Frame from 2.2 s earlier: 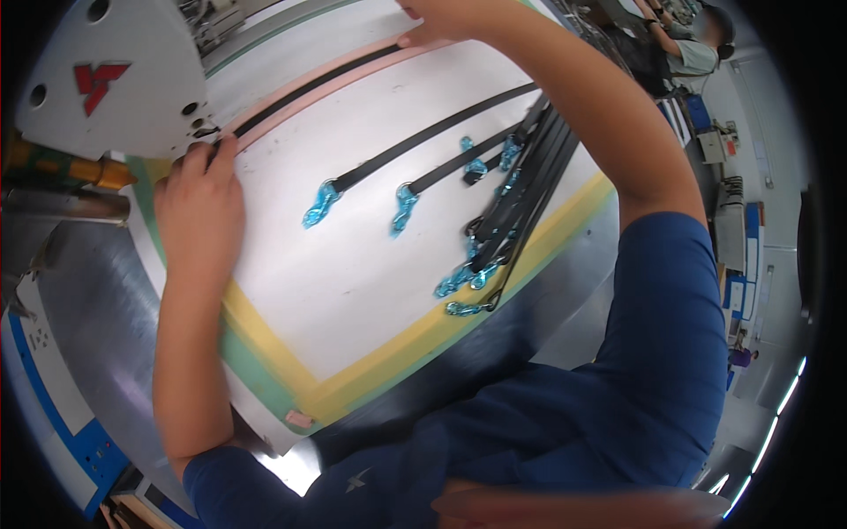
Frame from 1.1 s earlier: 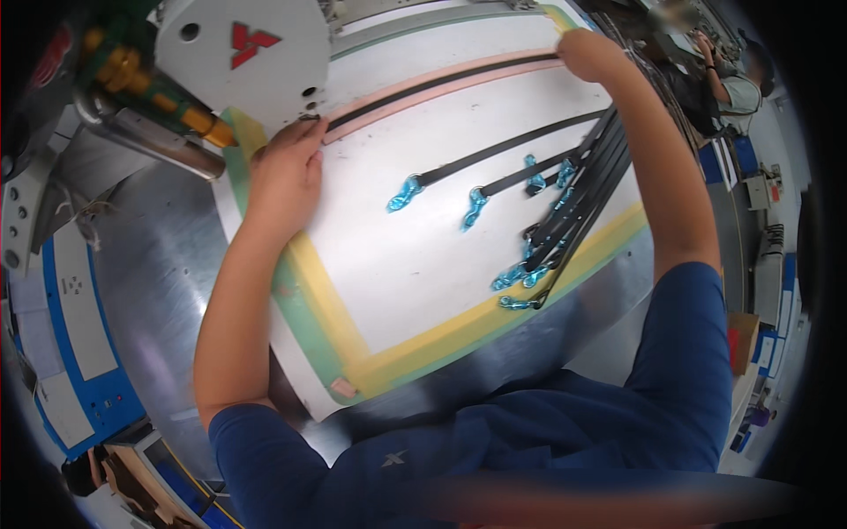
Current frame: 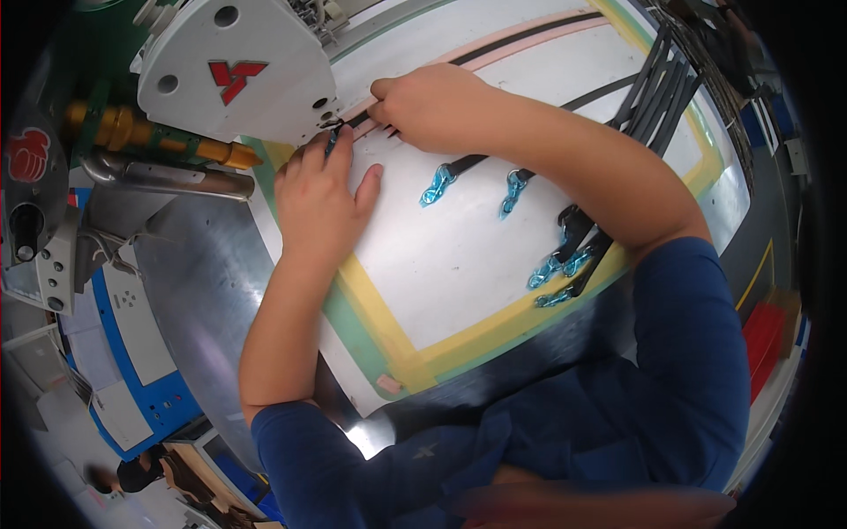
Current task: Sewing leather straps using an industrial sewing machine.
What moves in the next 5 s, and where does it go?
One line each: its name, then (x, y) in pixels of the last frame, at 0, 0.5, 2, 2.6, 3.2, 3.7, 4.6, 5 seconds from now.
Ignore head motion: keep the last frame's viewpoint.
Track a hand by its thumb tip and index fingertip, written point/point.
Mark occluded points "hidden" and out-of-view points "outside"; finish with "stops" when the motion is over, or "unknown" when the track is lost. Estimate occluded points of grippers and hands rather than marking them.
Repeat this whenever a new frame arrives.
black leather strap with blue clasp: (462, 60) (462, 59) (465, 58) (467, 58) (409, 88) (418, 82) (461, 57) (458, 56)
white sewing template board with taped edges: (470, 172) (469, 174) (473, 178) (482, 172) (472, 171) (475, 165) (487, 147) (489, 144)
small black thread snips: (392, 131) (392, 131) (394, 134) (399, 130) (448, 102) (451, 95) (508, 64) (525, 55)
left hand: (366, 168)/(346, 135) (372, 168)/(340, 132) (373, 166)/(341, 133) (380, 159)/(351, 128) (382, 159)/(358, 129) (402, 148)/(366, 121) (468, 117)/(414, 86) (496, 105)/(441, 70)
right hand: (408, 122)/(396, 117) (407, 122)/(393, 115) (412, 130)/(394, 118) (405, 133)/(398, 119) (443, 107)/(428, 90) (453, 101)/(434, 83) (512, 69)/(488, 52) (530, 60)/(507, 42)

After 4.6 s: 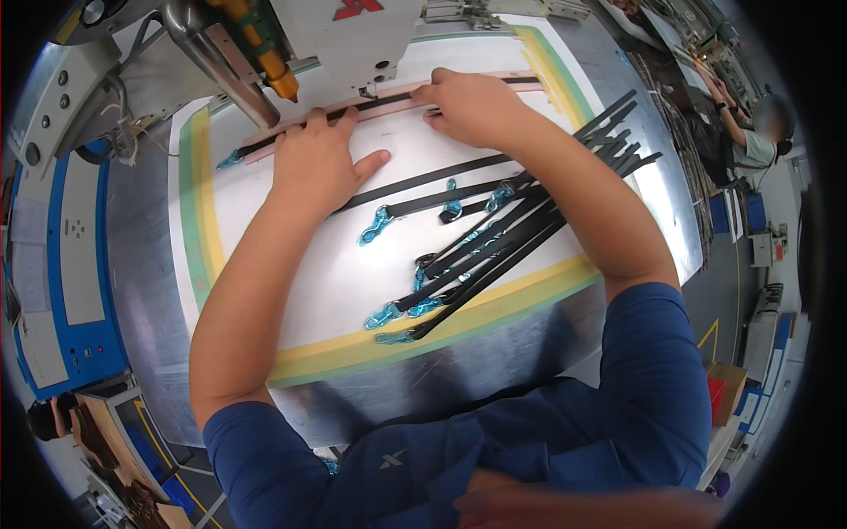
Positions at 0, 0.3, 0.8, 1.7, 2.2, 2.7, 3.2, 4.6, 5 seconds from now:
black leather strap with blue clasp: (389, 99) (386, 98) (380, 99) (357, 106) (371, 103) (369, 102) (370, 102) (411, 91) (411, 91)
white sewing template board with taped edges: (390, 185) (392, 184) (390, 182) (413, 175) (419, 174) (423, 183) (424, 185) (444, 177) (444, 177)
bunch of black straps with blue clasps: (516, 227) (516, 227) (516, 227) (516, 227) (516, 227) (497, 219) (494, 219) (507, 226) (507, 226)
small black thread snips: (434, 112) (454, 106) (472, 103) (509, 101) (516, 100) hidden hidden hidden hidden
left hand: (378, 155)/(341, 118) (404, 149)/(368, 108) (428, 146)/(386, 105) (471, 137)/(433, 93) (493, 135)/(457, 89) (501, 133)/(467, 83) (464, 130)/(442, 85) (335, 144)/(311, 116) (334, 145)/(310, 117)
right hand: (435, 118)/(420, 98) (456, 112)/(442, 91) (476, 108)/(460, 88) (514, 105)/(498, 85) (517, 105)/(503, 88) (578, 209)/(543, 155) (569, 208)/(536, 152) (535, 75)/(534, 74) (504, 78)/(513, 63)

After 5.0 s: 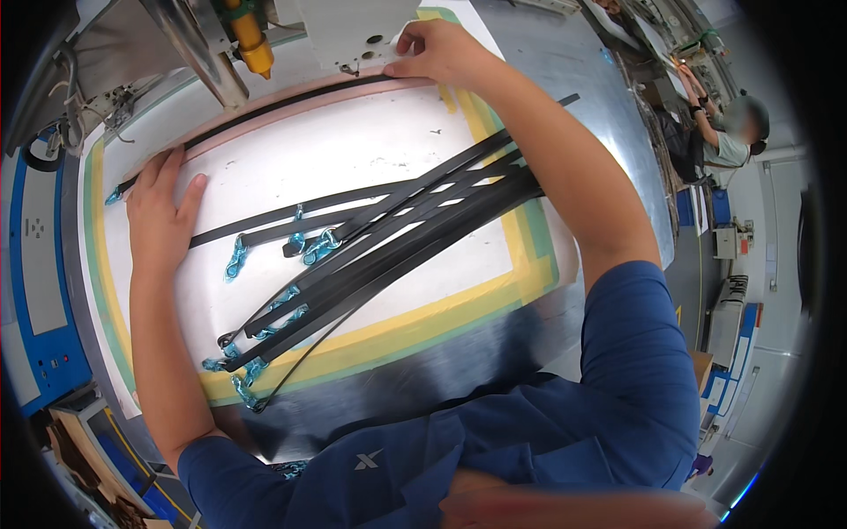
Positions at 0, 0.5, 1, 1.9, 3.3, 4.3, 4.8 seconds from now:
black leather strap with blue clasp: (271, 107) (274, 104) (260, 110) (246, 116) (346, 86) (331, 91) (329, 89)
white sewing template board with taped edges: (308, 198) (312, 197) (302, 200) (276, 214) (296, 201) stops
small black thread snips: hidden hidden (421, 76) hidden (273, 110) (248, 143) (243, 142)
left hand: (196, 177)/(177, 148) (190, 177)/(172, 145) (198, 174)/(179, 145) (197, 205)/(174, 159) (235, 188)/(217, 134) (223, 197)/(209, 146) (196, 179)/(187, 142)
right hand: (387, 76)/(408, 57) (429, 72)/(444, 52) (426, 88)/(418, 64) (436, 150)/(421, 94) (264, 115)/(271, 104) (258, 145)/(241, 132) (255, 144)/(240, 131)

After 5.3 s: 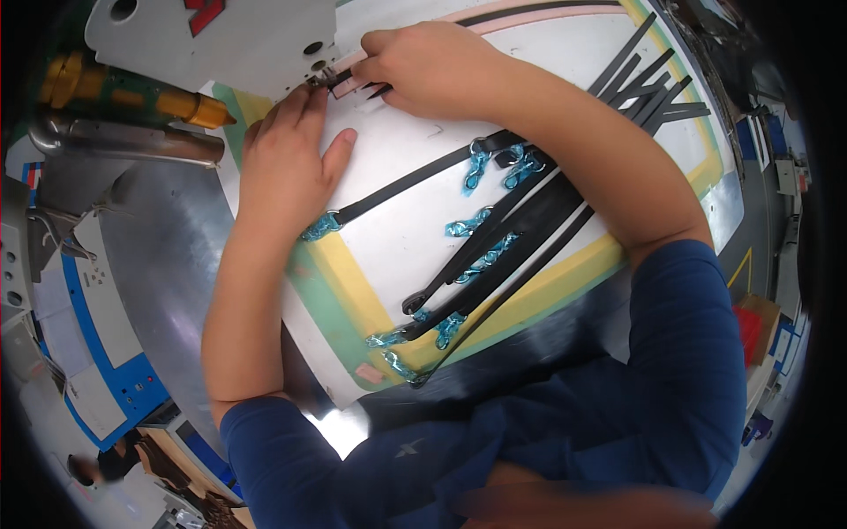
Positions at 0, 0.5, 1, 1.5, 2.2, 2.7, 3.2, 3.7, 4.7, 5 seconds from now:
black leather strap with blue clasp: (468, 21) (472, 22) (475, 22) (477, 21) (498, 16) (518, 11) (435, 32) (458, 24) (475, 16) (473, 14)
white sewing template board with taped edges: (453, 143) (453, 146) (453, 148) (453, 143) (475, 136) (478, 129) (483, 128) (484, 123) (500, 106) (504, 102)
small black thread snips: (379, 90) (395, 83) (398, 81) (391, 82) (415, 66) (437, 55) (465, 44) (490, 36) (541, 23) (556, 20)
left hand: (341, 132)/(317, 87) (350, 129)/(321, 88) (354, 126)/(322, 85) (354, 122)/(321, 84) (355, 124)/(331, 81) (370, 114)/(347, 74) (400, 97)/(366, 67) (441, 80)/(408, 46) (506, 57)/(471, 24) (523, 55)/(485, 18)
right hand: (393, 88)/(366, 77) (398, 85)/(368, 71) (401, 83)/(372, 74) (398, 84)/(373, 73) (428, 64)/(401, 57) (450, 56)/(421, 43) (476, 49)/(449, 34) (500, 39)/(471, 26) (550, 26)/(521, 13) (566, 26)/(539, 11)

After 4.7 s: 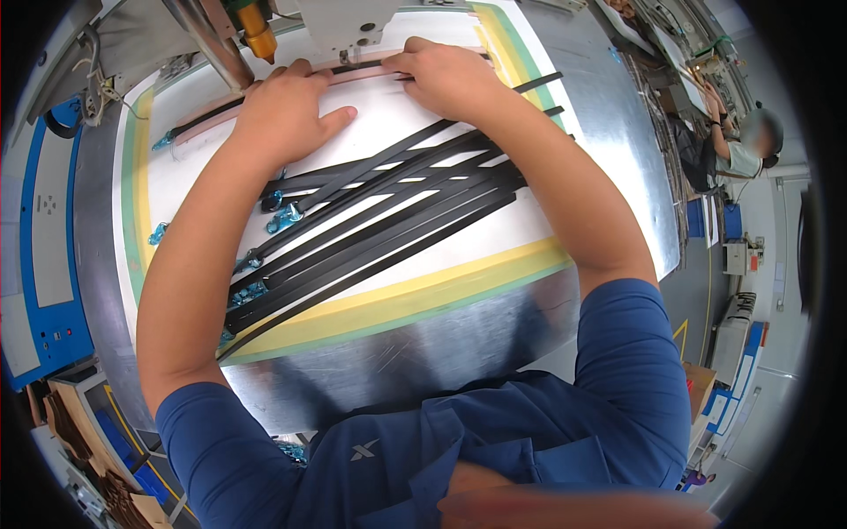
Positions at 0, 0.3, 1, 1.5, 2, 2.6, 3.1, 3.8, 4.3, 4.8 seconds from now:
black leather strap with blue clasp: (331, 70) (328, 69) (289, 77) (313, 70) (296, 80) (280, 92) (279, 154) (282, 198) (543, 72) (542, 153)
white sewing template board with taped edges: (331, 159) (329, 157) (332, 154) (331, 151) (302, 168) (306, 170) (320, 161) (325, 151) stops
small black thread snips: (405, 77) (425, 74) (462, 71) (471, 76) (486, 88) (483, 91) (473, 89) hidden hidden hidden
left hand: (343, 113)/(327, 78) (362, 110)/(343, 72) (408, 110)/(382, 68) (434, 109)/(408, 61) (438, 108)/(414, 66) (165, 131)/(150, 138) (132, 268)/(136, 290) (143, 314)/(151, 329) (198, 216)/(178, 191) (188, 227)/(172, 205)
right hand: (411, 80)/(389, 66) (433, 80)/(412, 64) (472, 77)/(450, 60) (477, 79)/(459, 65) (486, 89)/(466, 71) (481, 92)/(466, 77) (481, 97)/(469, 82) (405, 115)/(400, 97) (746, 108)/(739, 97) (621, 201)/(625, 183)

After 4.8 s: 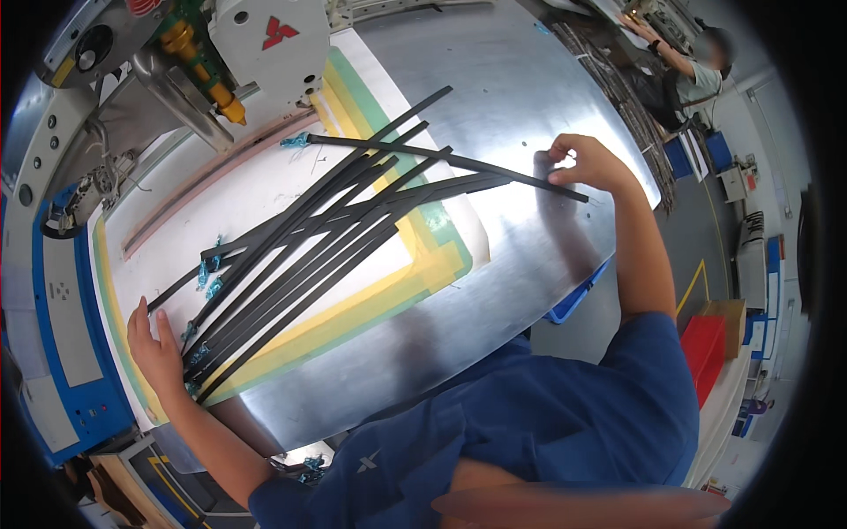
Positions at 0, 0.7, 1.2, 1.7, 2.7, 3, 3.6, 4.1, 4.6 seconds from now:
black leather strap with blue clasp: (453, 159) (469, 173) (694, 199) hidden hidden hidden hidden hidden hidden
white sewing template board with taped edges: (265, 225) (265, 225) (265, 225) (265, 225) (265, 225) (346, 202) (397, 173) (401, 163) (401, 163)
bunch of black straps with blue clasps: (307, 249) (307, 249) (307, 249) (307, 249) (307, 249) (386, 211) (455, 182) stops
black leather strap with blue clasp: hidden hidden hidden hidden hidden hidden (459, 130) (357, 127) (390, 81)
left hand: (157, 311)/(143, 296) (140, 328)/(127, 322) (135, 322)/(125, 323) (141, 322)/(133, 316) (174, 301)/(167, 284) (216, 278)/(209, 269) (297, 207)/(288, 198) (341, 155)/(336, 117) (294, 150)/(282, 157)
right hand: (553, 178)/(555, 157) (591, 228)/(595, 219) unknown

